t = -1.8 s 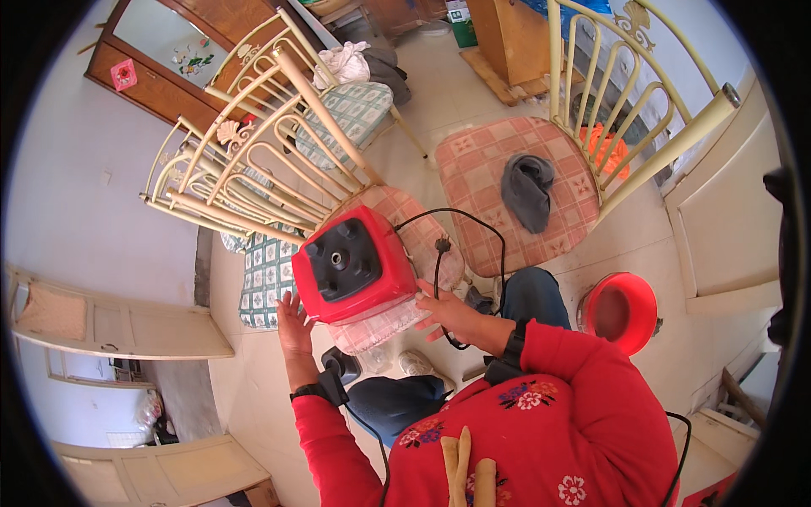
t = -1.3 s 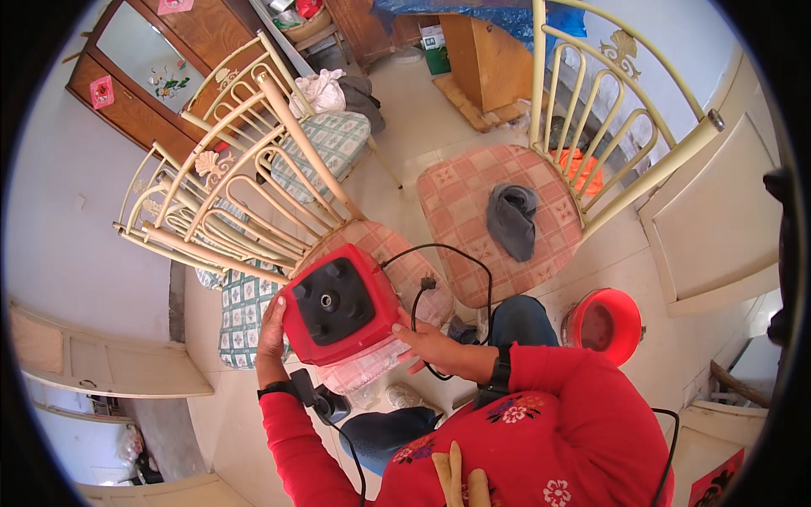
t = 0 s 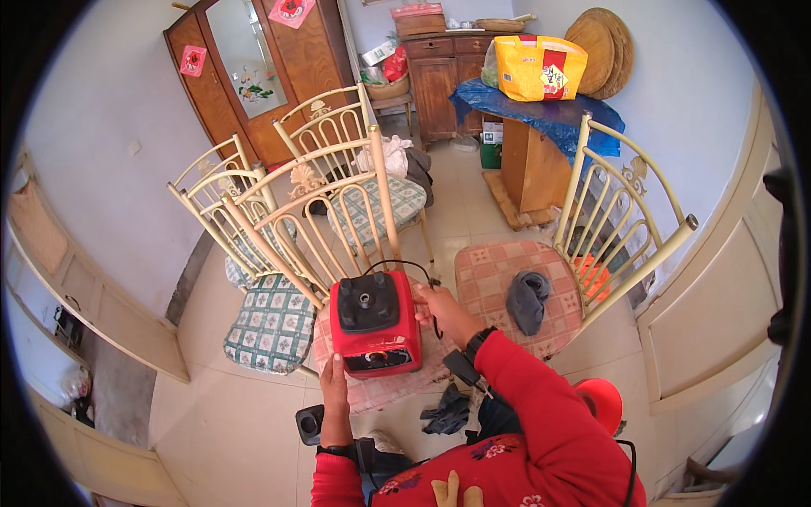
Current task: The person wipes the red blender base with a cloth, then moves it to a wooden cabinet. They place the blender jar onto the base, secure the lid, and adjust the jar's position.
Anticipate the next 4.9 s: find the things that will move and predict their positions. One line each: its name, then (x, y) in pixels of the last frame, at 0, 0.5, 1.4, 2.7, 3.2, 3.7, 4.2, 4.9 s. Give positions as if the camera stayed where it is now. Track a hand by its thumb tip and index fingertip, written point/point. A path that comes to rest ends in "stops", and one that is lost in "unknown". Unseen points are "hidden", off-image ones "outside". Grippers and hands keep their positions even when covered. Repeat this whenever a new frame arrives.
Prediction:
clear blender jar with black lid: (312, 425) (312, 425) (312, 425) (303, 428) (254, 450) (211, 453) (226, 417) (267, 354)
left hand: (336, 356)/(339, 354) (309, 389)/(315, 384) (341, 460)/(347, 461) (334, 440)/(339, 442) (266, 470)/(278, 472) (216, 488)/(233, 490) (245, 443)/(259, 440) (277, 388)/(294, 384)
right hand: (418, 285)/(414, 296) (414, 317)/(419, 320) (414, 312)/(418, 319) (435, 308)/(432, 310) (414, 315)/(416, 323) (455, 304)/(450, 306) (442, 287)/(436, 281) (422, 301)/(413, 313)

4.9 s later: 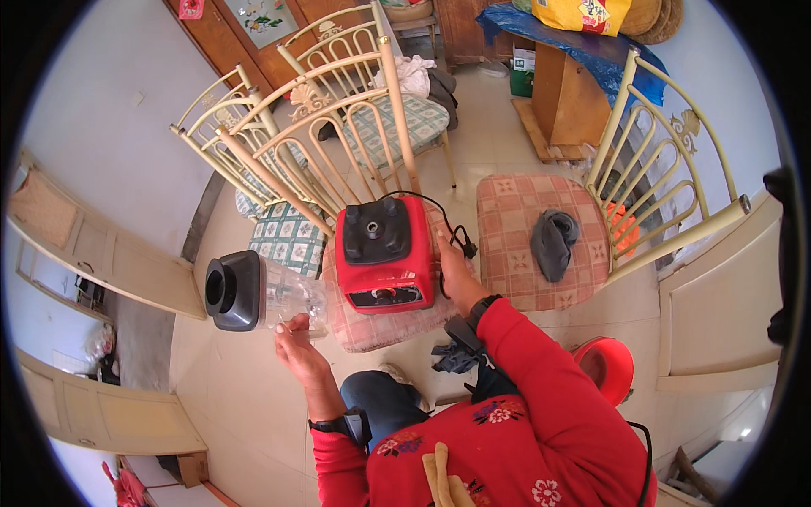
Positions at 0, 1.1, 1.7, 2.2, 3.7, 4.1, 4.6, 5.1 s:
red blender base: (384, 253) (377, 251) (378, 252) (377, 264) (327, 208) (235, 166) (168, 248) (130, 371)
clear blender jar with black lid: (264, 294) (279, 253) (285, 235) (281, 244) (172, 235) (87, 210) hidden hidden
left hand: (277, 329)/(295, 323) (298, 285)/(313, 278) (298, 268)/(311, 270) (324, 301)/(324, 289) (259, 282)/(255, 263) (151, 252)/(163, 233) (86, 354)/(94, 327) (87, 440)/(99, 425)
right hand: (439, 231)/(429, 244) (421, 226)/(408, 228) (427, 223)/(411, 227) (433, 240)/(418, 250) (415, 172)/(384, 192) (338, 101)/(308, 136) (229, 132)/(203, 182) (147, 272)/(150, 308)

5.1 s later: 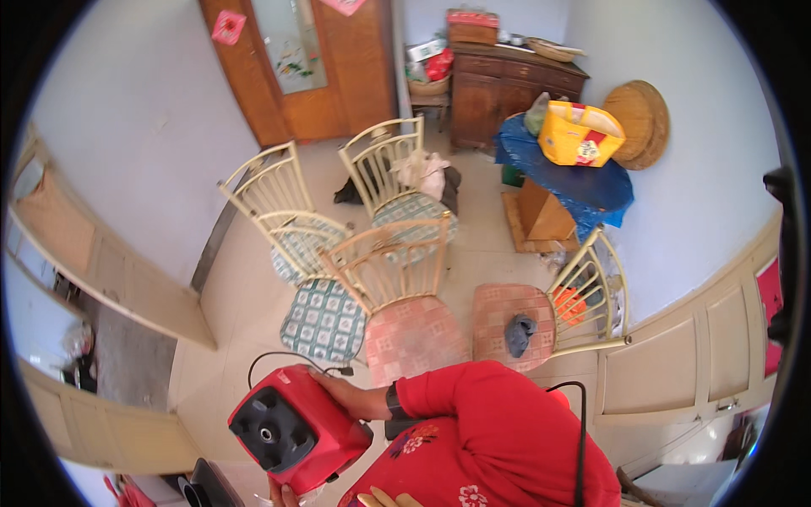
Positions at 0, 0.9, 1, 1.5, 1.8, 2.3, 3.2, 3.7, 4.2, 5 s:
red blender base: (299, 428) (263, 463) (255, 453) (221, 385) (197, 359) (165, 314) (169, 196) (203, 143) (251, 115) (324, 75)
clear blender jar with black lid: (226, 488) outside outside (162, 434) (142, 393) (118, 330) (133, 197) (172, 137) (230, 99) (317, 53)
left hand: (285, 484)/(274, 471) outside/(250, 504) (250, 503)/(242, 493) (202, 433)/(198, 425) (176, 399)/(174, 390) (141, 342)/(142, 332) (146, 208)/(149, 204) (180, 148)/(184, 146) (231, 113)/(237, 111) (310, 68)/(318, 66)
right hand: (312, 369)/(301, 386) (264, 412)/(262, 430) (255, 398)/(254, 419) (233, 335)/(230, 356) (214, 316)/(210, 334) (186, 281)/(183, 295) (190, 178)/(188, 188) (224, 131)/(222, 141) (271, 112)/(270, 119) (335, 80)/(342, 82)

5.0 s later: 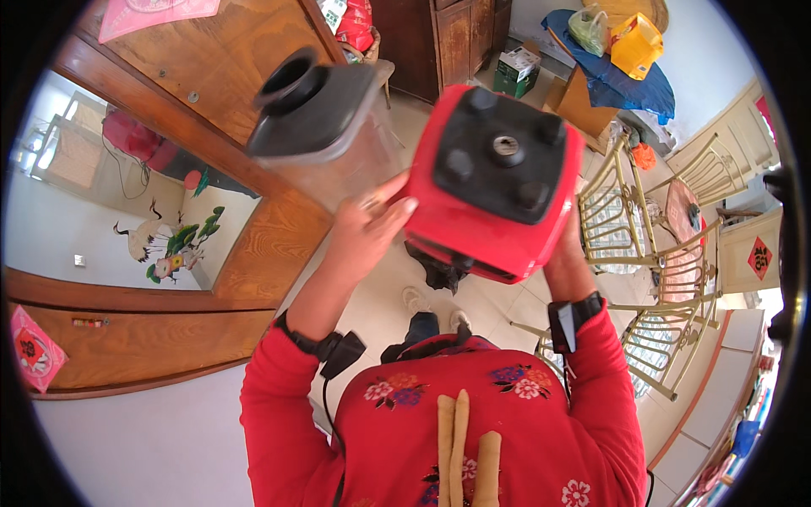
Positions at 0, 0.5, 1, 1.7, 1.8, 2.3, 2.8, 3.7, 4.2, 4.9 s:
red blender base: (492, 181) (498, 139) (485, 101) (545, 39) (552, 38) outside outside outside outside outside
clear blender jar with black lid: (329, 136) (401, 93) (385, 57) outside outside outside outside outside outside outside
left hand: (409, 201)/(404, 172) (446, 148)/(453, 129) (428, 94)/(432, 85) (499, 16)/(502, 11) (509, 14)/(512, 10) outside outside outside outside outside

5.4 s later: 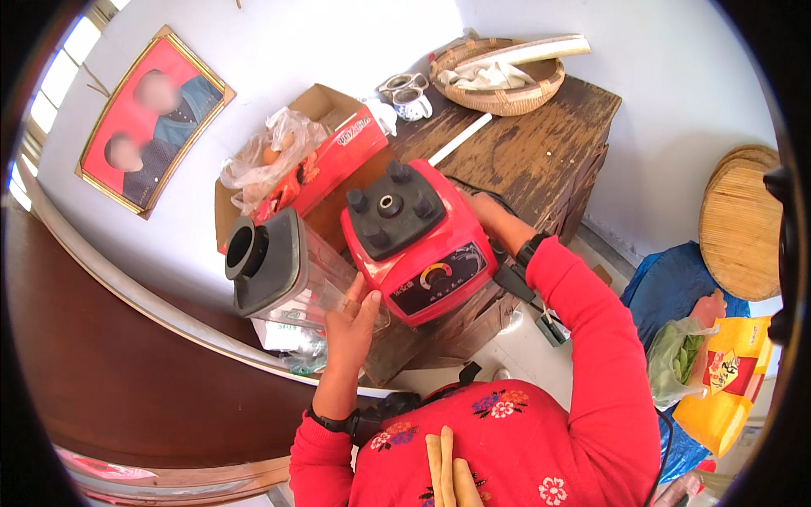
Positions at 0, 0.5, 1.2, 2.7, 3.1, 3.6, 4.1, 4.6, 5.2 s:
clear blender jar with black lid: (291, 273) (289, 274) (302, 269) (278, 302) (281, 298) (289, 290) (289, 289) stops
wicker basket with cloth and rolls: (497, 76) (497, 76) (497, 76) (501, 75) (502, 77) (543, 91) stops
left hand: (376, 293)/(363, 278) (376, 304)/(359, 275) (386, 318)/(379, 292) (364, 338)/(344, 334) (354, 335)/(352, 330) (360, 328)/(365, 318) (366, 325)/(364, 314) (362, 324)/(363, 314) (370, 319)/(370, 313)
right hand: (455, 186)/(460, 212) (475, 193)/(471, 211) (539, 190)/(530, 201) (549, 80)/(565, 99) (540, 86)/(543, 92) (597, 108)/(596, 117) (621, 123)/(617, 127) (511, 187)/(511, 173) (514, 177)/(507, 175)

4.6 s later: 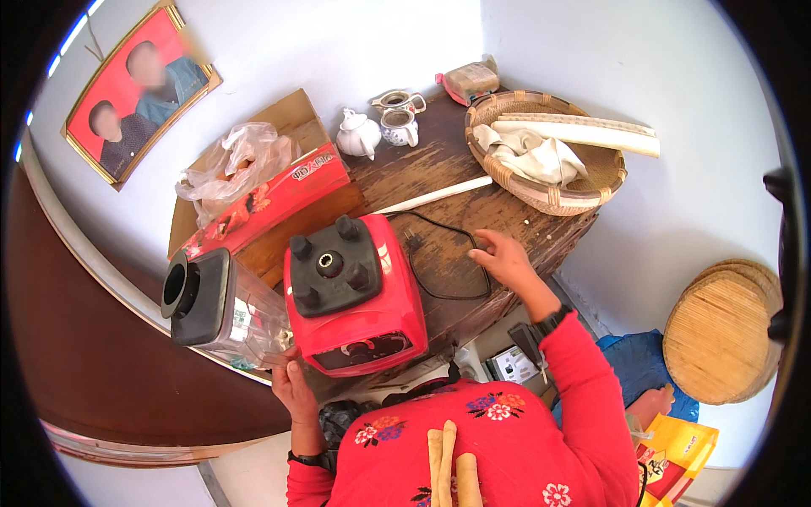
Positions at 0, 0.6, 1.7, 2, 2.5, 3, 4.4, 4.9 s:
clear blender jar with black lid: (228, 311) (231, 306) (231, 303) (232, 304) (233, 303) (224, 316) (219, 330) (220, 326)
left hand: (290, 361)/(295, 348) (298, 358)/(300, 350) (299, 356)/(301, 349) (302, 356)/(301, 347) (304, 358)/(302, 344) (277, 373)/(291, 355) (278, 387)/(294, 373) (278, 384)/(294, 368)
right hand: (476, 252)/(481, 235) (481, 244)/(476, 236) (424, 263)/(412, 282) (421, 257)/(409, 279) (445, 259)/(448, 268) (433, 160)/(438, 155) (354, 167)/(354, 165) (403, 128)/(413, 113)

